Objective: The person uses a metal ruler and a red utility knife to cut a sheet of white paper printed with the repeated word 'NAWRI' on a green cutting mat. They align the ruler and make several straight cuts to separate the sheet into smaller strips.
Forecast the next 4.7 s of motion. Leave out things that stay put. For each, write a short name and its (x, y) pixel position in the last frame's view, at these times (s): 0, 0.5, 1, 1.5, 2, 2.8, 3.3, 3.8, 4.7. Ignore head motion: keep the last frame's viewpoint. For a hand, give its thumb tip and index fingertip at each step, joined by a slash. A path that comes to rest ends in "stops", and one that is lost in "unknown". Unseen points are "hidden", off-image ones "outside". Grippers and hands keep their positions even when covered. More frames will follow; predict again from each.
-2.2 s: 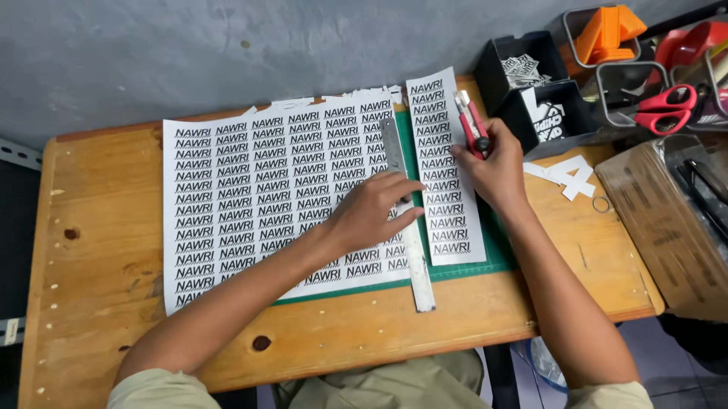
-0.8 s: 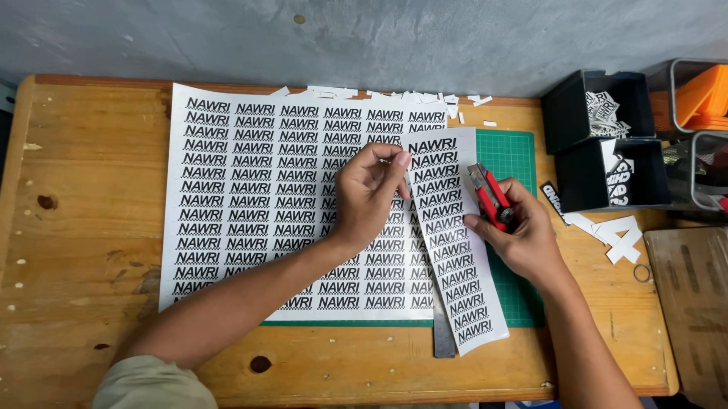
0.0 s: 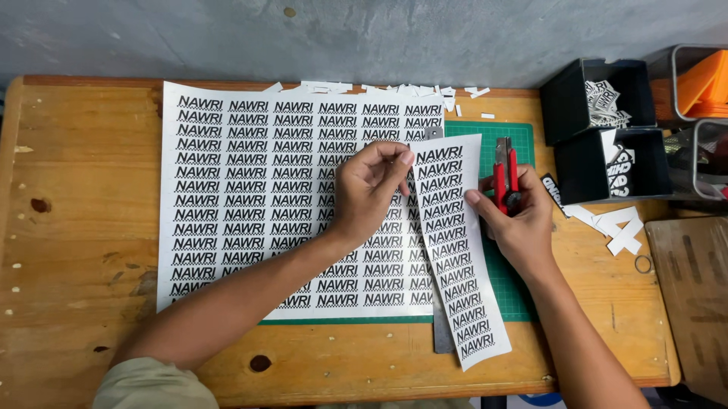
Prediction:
red utility knife: (505, 176) (506, 173) (512, 171) (507, 175) (510, 170) (543, 153) (515, 162) (520, 159) (467, 198)
metal ruler: (438, 284) (438, 284) (438, 284) (438, 284) (438, 284) (469, 252) (470, 258) (463, 257) (460, 256)
narrow NAWRI paper strip: (454, 250) (455, 246) (456, 247) (455, 247) (460, 243) (507, 229) (484, 234) (487, 231) (493, 234)
left hand: (407, 157)/(411, 157) (414, 163)/(414, 148) (397, 151)/(403, 129) (417, 165)/(412, 129) (425, 171)/(424, 155) (433, 208)/(453, 168) (433, 212)/(455, 174) (445, 223)/(442, 186) (422, 223)/(438, 174)
right hand: (469, 193)/(492, 187) (466, 191)/(491, 184) (470, 190)/(495, 183) (468, 191)/(493, 182) (473, 187)/(497, 182) (527, 175)/(558, 164) (500, 183)/(530, 170) (503, 181)/(531, 169) (453, 221)/(474, 205)

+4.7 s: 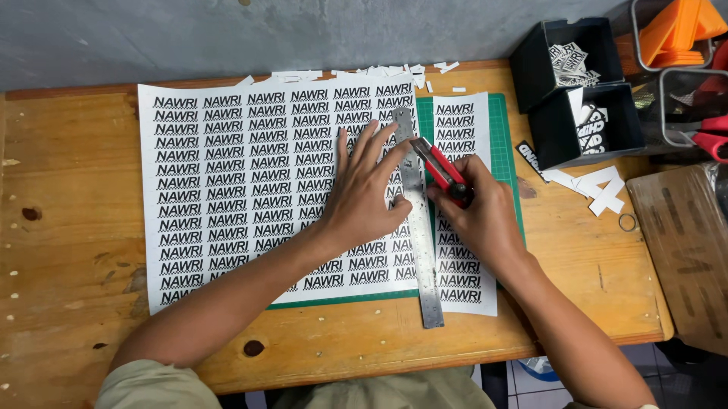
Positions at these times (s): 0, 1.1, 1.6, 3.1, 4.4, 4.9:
red utility knife: (441, 170) (471, 144) (509, 133) (458, 147) (482, 131) (476, 132)
metal ruler: (419, 216) (442, 211) (467, 197) (444, 200) (443, 188) (445, 182)
narrow NAWRI paper strip: (464, 204) (464, 204) (480, 201) (439, 202) (442, 201) (441, 192)
large NAWRI printed sheet: (281, 190) (281, 190) (281, 190) (262, 194) (268, 192) (268, 186)
left hand: (399, 199)/(410, 149) (424, 210)/(435, 161) (431, 229)/(455, 195) (438, 234)/(427, 180) (461, 244)/(448, 169) (459, 235)/(450, 155)
right hand: (430, 195)/(448, 177) (459, 177)/(465, 164) (481, 166)/(493, 151) (454, 175)/(465, 161) (465, 160)/(489, 144) (458, 166)/(483, 146)

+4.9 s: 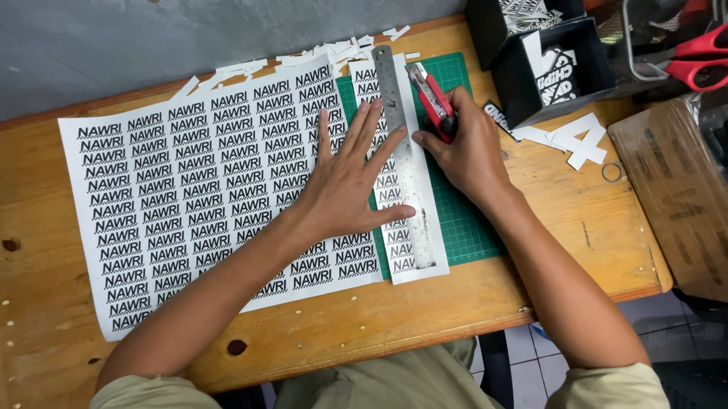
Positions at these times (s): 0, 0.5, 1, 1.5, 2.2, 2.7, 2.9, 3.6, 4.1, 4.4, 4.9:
metal ruler: (404, 158) (407, 168) (408, 172) (410, 178) stops
left hand: (421, 212)/(404, 129) (420, 184)/(409, 110) (419, 187)/(405, 114) (422, 196)/(406, 122) (424, 195)/(404, 119) (423, 195)/(404, 117) (422, 201)/(407, 116) (425, 216)/(411, 129) stops

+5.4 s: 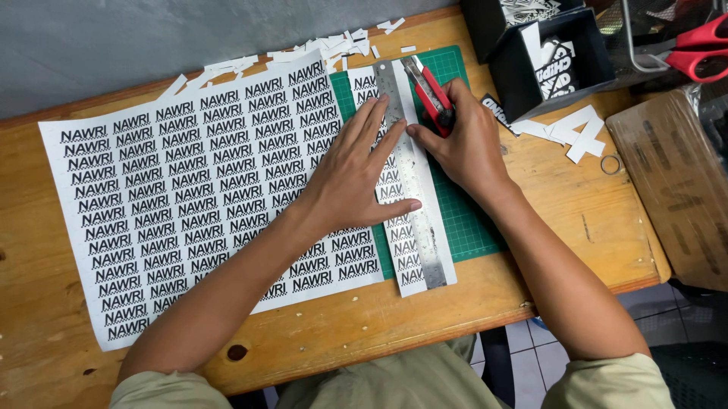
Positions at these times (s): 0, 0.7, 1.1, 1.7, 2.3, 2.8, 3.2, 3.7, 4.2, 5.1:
red utility knife: (430, 93) (430, 93) (428, 93) (427, 96) (425, 97) (420, 101) (418, 103) (415, 102) (415, 103) (423, 99)
right hand: (411, 127)/(447, 111) (411, 128)/(445, 111) (411, 129)/(447, 111) (410, 130)/(443, 111) (421, 134)/(442, 118) (422, 145)/(441, 118) stops

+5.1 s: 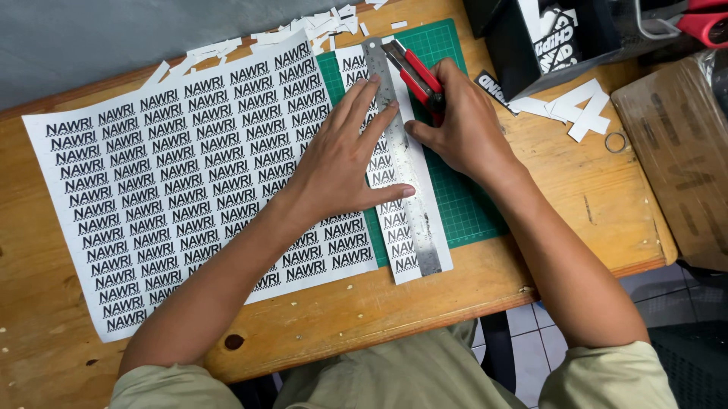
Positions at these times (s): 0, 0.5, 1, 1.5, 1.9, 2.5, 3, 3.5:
red utility knife: (415, 77) (417, 74) (416, 75) (415, 71) (415, 75) (428, 72) (404, 82) (402, 87)
metal ruler: (402, 157) (402, 156) (401, 156) (400, 153) (403, 159) (401, 170) (399, 183) (401, 185)
narrow NAWRI paper strip: (394, 161) (394, 161) (394, 161) (394, 161) (396, 163) (394, 175) (393, 186) (395, 188)
large NAWRI printed sheet: (202, 180) (202, 180) (202, 180) (202, 180) (202, 180) (209, 190) (211, 195) (210, 196)
left hand: (414, 191)/(396, 103) (414, 192)/(396, 103) (414, 192)/(398, 106) (413, 190)/(395, 100) (412, 184)/(392, 97) (412, 197)/(382, 96) (409, 205)/(384, 109) (413, 209)/(387, 112)
right hand: (412, 127)/(435, 98) (410, 128)/(436, 96) (412, 128)/(437, 96) (404, 119)/(435, 92) (402, 129)/(434, 95) (418, 102)/(428, 75) (402, 100)/(402, 61) (397, 103)/(393, 62)

